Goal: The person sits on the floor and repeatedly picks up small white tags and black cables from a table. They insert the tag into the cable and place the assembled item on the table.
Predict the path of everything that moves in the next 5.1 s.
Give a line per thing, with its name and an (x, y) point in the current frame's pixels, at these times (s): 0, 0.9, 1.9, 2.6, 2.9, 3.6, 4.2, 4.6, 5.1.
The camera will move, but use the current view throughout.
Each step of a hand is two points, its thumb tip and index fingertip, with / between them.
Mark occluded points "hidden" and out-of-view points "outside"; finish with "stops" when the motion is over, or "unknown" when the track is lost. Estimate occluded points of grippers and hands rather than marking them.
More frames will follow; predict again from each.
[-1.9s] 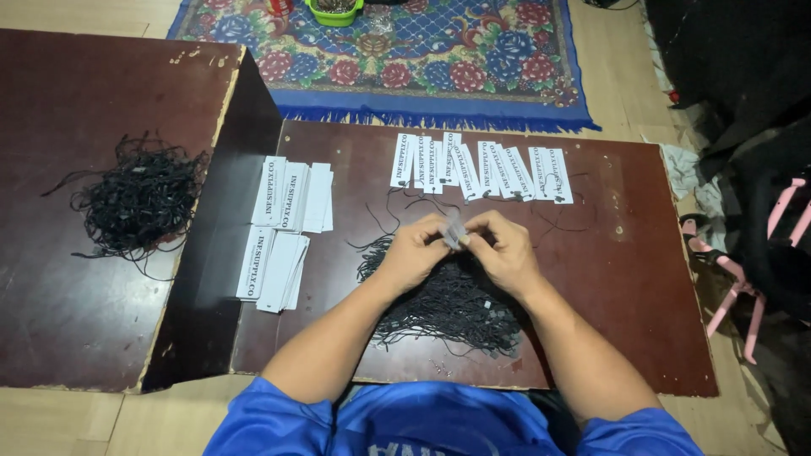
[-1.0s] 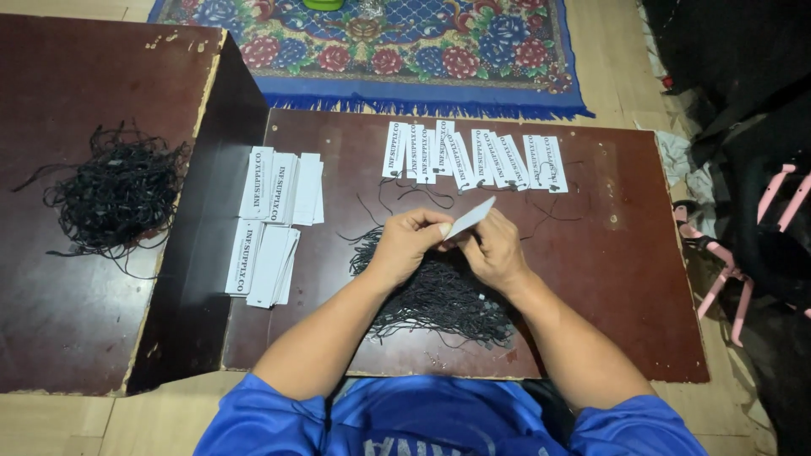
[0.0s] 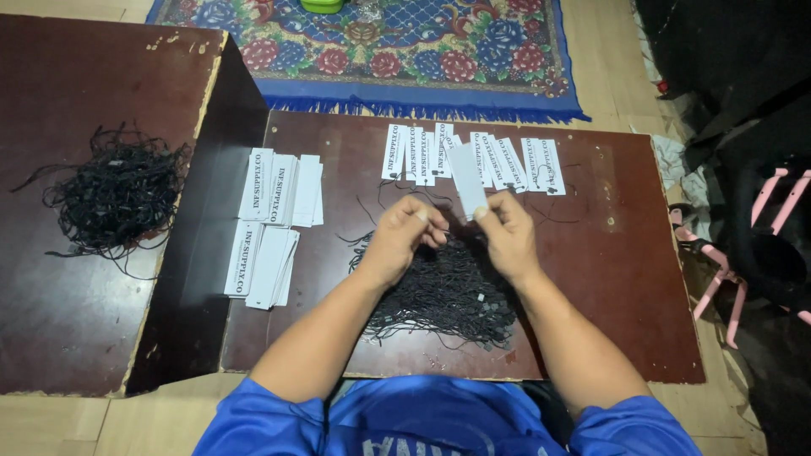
white printed tag: (468, 180) (467, 183) (539, 150) (540, 163) stops
black cord with clasp: (454, 225) (440, 208) (526, 200) hidden hidden hidden hidden hidden hidden
black cord with clasp: hidden hidden hidden hidden hidden (493, 231) (466, 233) (457, 220) (446, 233)
left hand: (427, 210)/(433, 216) (406, 205)/(407, 212) (410, 201)/(412, 184) (398, 198)/(405, 187) (401, 201)/(408, 193) (424, 219)/(431, 211) (456, 248)/(460, 238) (413, 219)/(409, 216) (446, 234)/(441, 236)
right hand: (478, 208)/(477, 211) (466, 230)/(453, 196) (545, 182)/(552, 178) (512, 205)/(508, 199) (492, 233)/(495, 229) (495, 228)/(501, 226) (483, 221)/(481, 216) (507, 218)/(498, 219) (451, 244)/(439, 226)

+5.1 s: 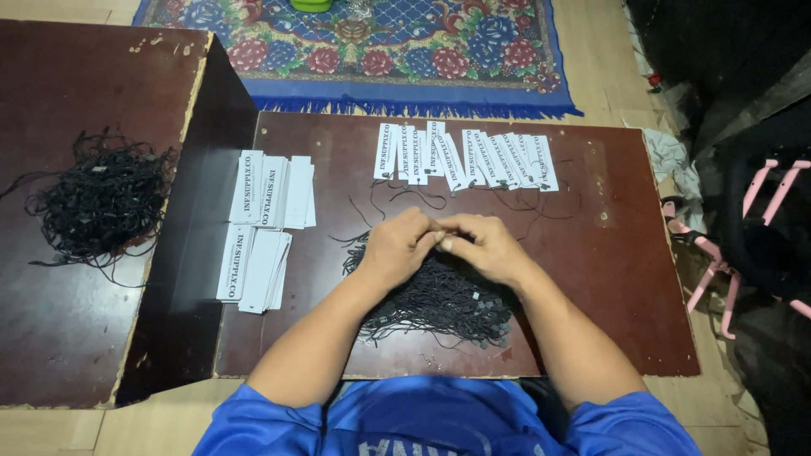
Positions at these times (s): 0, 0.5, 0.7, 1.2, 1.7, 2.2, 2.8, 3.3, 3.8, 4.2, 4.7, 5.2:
left hand: (438, 232)/(434, 234) (414, 216)/(412, 216) (434, 227)/(433, 206) (423, 222)/(424, 221) (438, 236)/(439, 236) (422, 223)/(423, 224) (431, 233)/(432, 238) (328, 188)/(316, 182) (283, 190)/(263, 190) (280, 191)/(264, 187) (320, 202)/(306, 205) (315, 203)/(302, 199)
right hand: (443, 243)/(431, 224) (476, 220)/(475, 229) (464, 228)/(464, 237) (472, 216)/(473, 226) (468, 219)/(467, 227) (465, 217)/(463, 203) (440, 238)/(442, 239) (453, 223)/(451, 229) stops

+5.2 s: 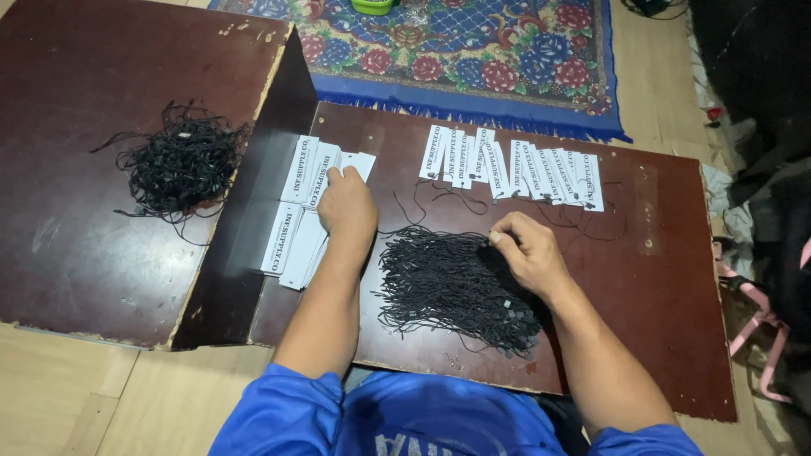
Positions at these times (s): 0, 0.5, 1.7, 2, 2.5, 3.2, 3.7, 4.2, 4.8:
white printed tag: hidden (351, 161) (347, 154) (331, 145) (315, 143) (316, 142) (316, 140) (355, 148) (471, 226)
white printed tag: hidden hidden hidden hidden (333, 154) (333, 166) (349, 184) stops
small bunch of white tags: (359, 171) (348, 173) (364, 191) stops
left hand: (362, 194)/(351, 189) (345, 194)/(350, 193) (341, 176)/(334, 159) (321, 166)/(317, 161) (323, 167)/(313, 156) (316, 169)/(308, 161) (314, 160)/(312, 156) (357, 168)/(362, 161) (456, 236)/(458, 228)

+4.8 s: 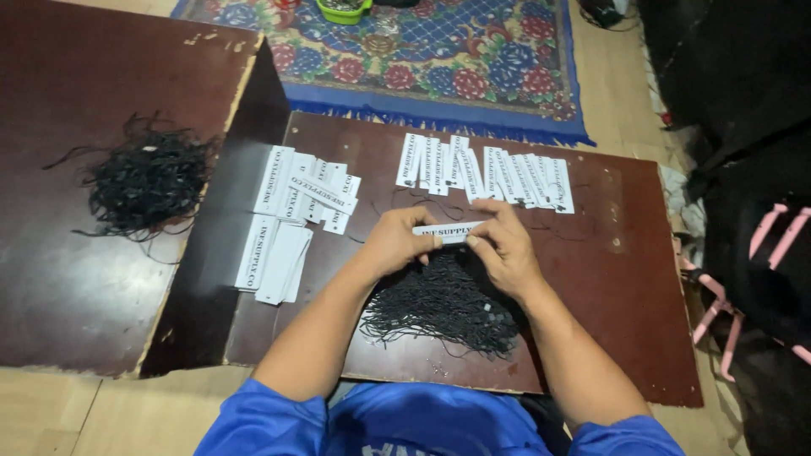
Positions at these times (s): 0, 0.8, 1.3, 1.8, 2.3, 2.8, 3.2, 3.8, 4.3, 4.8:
black cord with clasp: (466, 242) (464, 242) (468, 254) (477, 235) (467, 240) (465, 242) (464, 244) (463, 246) (453, 215) (509, 216)
white printed tag: (449, 233) (445, 233) (425, 206) (460, 254) (460, 267) (455, 271) (446, 272) (443, 274) (491, 184) (525, 167)
left hand: (435, 243)/(436, 235) (449, 219)/(454, 204) (422, 203)/(417, 178) (460, 251)/(473, 225) (458, 239)/(470, 228) (460, 238)/(462, 243) (459, 239)/(461, 243) (454, 234)/(455, 243) (404, 195)/(402, 200) (416, 203)/(414, 204)
right hand: (472, 235)/(472, 236) (472, 235)/(468, 242) (468, 247)/(469, 256) (482, 229)/(481, 236) (471, 236)/(473, 242) (466, 244)/(470, 248) (466, 246)/(469, 252) (467, 247)/(466, 243) (497, 218)/(499, 219) (527, 202)/(531, 203)

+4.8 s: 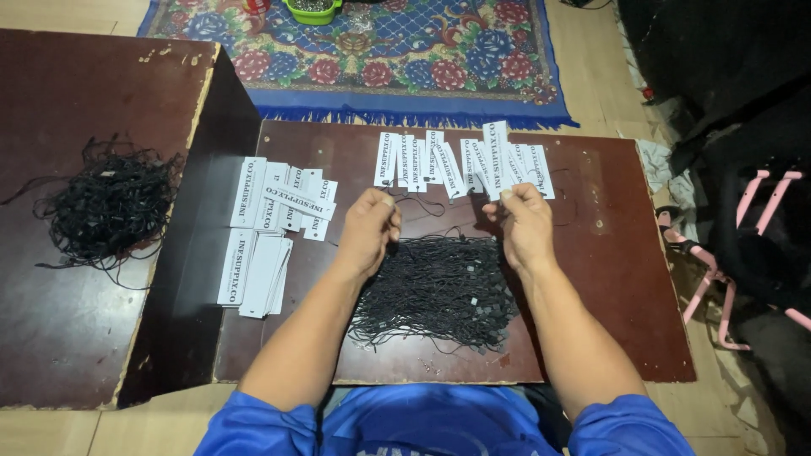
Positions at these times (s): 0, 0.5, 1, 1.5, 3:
black cord with clasp: (488, 208) (535, 200) (550, 203) (533, 204) hidden
white printed tag: (498, 157) (547, 150) (552, 158) (531, 169) (530, 169)
left hand: (393, 203)/(391, 204) (441, 248)/(452, 232) (411, 216)/(418, 204) (398, 207)/(403, 198) (434, 237)/(440, 225)
right hand: (505, 192)/(509, 193) (546, 183)/(554, 179) (560, 186)/(569, 178) (533, 192)/(535, 186) (487, 223)/(486, 222)

